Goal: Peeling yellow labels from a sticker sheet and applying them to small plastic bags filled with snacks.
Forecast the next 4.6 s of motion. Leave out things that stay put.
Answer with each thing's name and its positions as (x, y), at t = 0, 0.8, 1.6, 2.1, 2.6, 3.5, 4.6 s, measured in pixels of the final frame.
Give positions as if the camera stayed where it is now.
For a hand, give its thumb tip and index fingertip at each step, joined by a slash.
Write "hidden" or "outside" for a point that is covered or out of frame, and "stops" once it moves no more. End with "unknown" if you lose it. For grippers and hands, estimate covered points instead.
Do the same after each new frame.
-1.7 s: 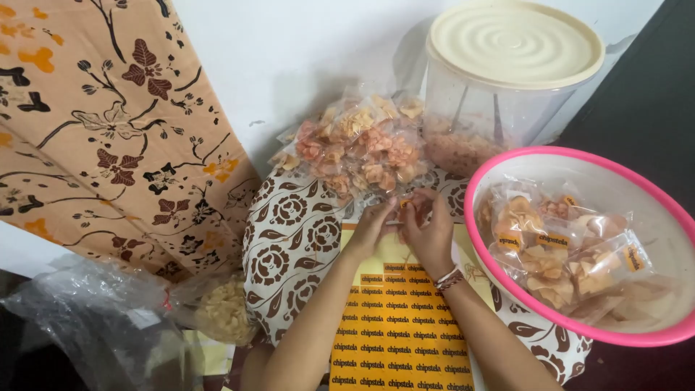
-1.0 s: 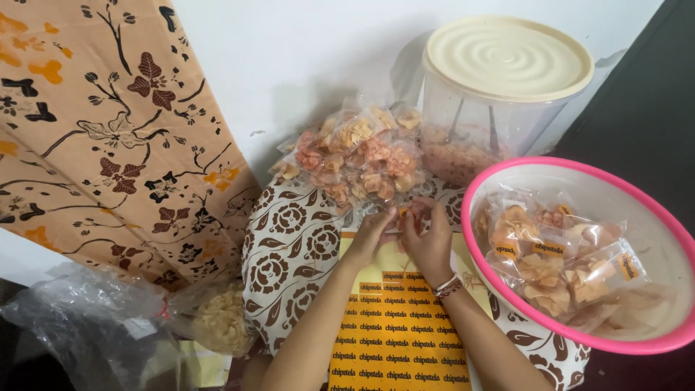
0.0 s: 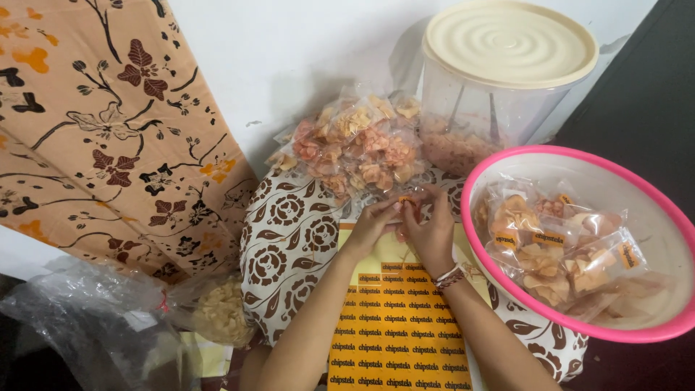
left hand: (403, 204)/(405, 196) (402, 204)/(406, 198) (401, 204)/(405, 199) (399, 203)/(405, 200) (399, 204)/(404, 201) (399, 205)/(408, 212) (400, 204)/(412, 210)

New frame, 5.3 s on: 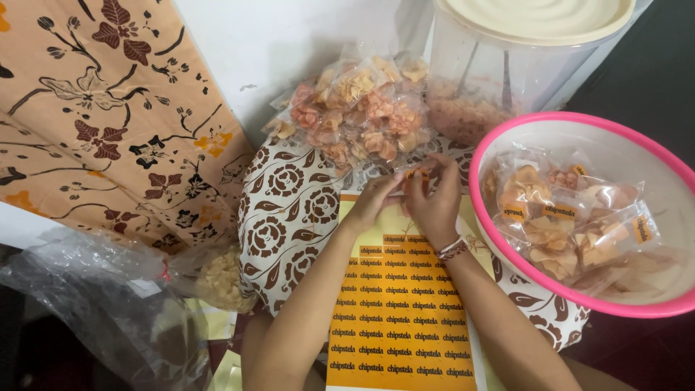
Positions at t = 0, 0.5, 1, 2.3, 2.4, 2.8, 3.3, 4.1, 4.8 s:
left hand: (404, 174)/(415, 184) (400, 173)/(409, 185) (401, 176)/(409, 184) (400, 172)/(410, 180) (401, 172)/(411, 180) (401, 172)/(408, 187) (401, 170)/(405, 187) (408, 180)/(412, 179) (405, 179)/(410, 170)

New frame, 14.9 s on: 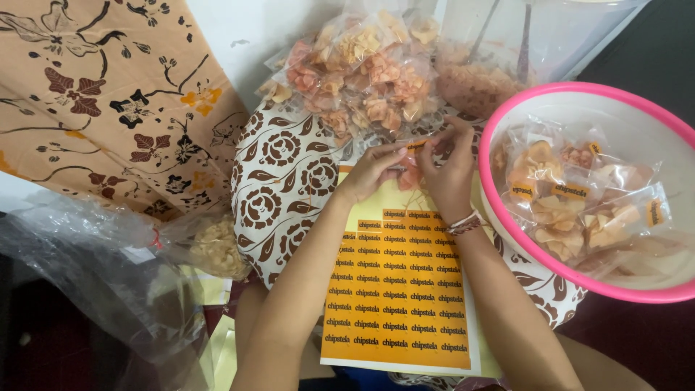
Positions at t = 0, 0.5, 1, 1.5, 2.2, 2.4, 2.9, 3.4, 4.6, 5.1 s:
left hand: (409, 152)/(415, 144) (409, 152)/(416, 145) (402, 147)/(409, 144) (404, 141)/(409, 138) (399, 144)/(401, 140) (402, 147)/(403, 143) (401, 144)/(401, 151) (399, 146)/(403, 147) (403, 148)/(407, 146) (398, 148)/(400, 151)
right hand: (432, 145)/(448, 117) (433, 143)/(450, 117) (429, 148)/(450, 117) (412, 144)/(422, 138) (415, 143)/(416, 142) (410, 145)/(416, 144) (414, 145)/(415, 148) (415, 144)/(415, 147) (420, 145)/(411, 148) (424, 143)/(423, 138)

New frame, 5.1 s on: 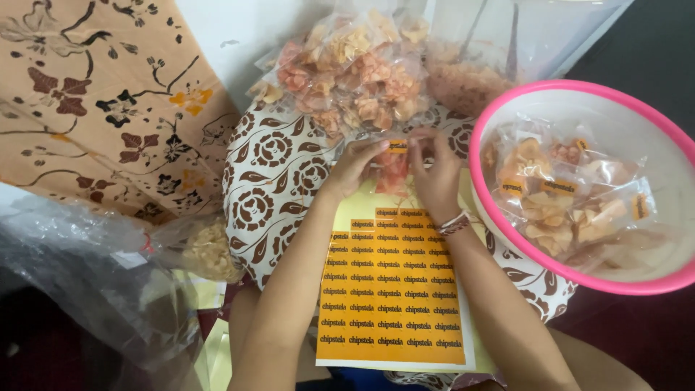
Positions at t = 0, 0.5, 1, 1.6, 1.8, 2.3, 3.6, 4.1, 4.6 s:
small clear bag of pink snacks: (394, 168) (392, 160) (437, 108) (524, 121) (520, 132) (512, 157) stops
yellow chipstela label: (397, 146) (393, 148) hidden hidden hidden (532, 145) stops
left hand: (389, 144)/(391, 148) (367, 133)/(408, 127) (350, 118)/(403, 121) (355, 116)/(403, 120) (355, 116)/(402, 120) (351, 118)/(396, 121) stops
right hand: (415, 139)/(414, 133) (413, 145)/(411, 140) (437, 147)/(452, 140) (475, 151)/(528, 128) (528, 177)/(566, 137) (369, 200)/(359, 199) (382, 213)/(381, 212) (381, 214)/(377, 210) (382, 214)/(370, 202)

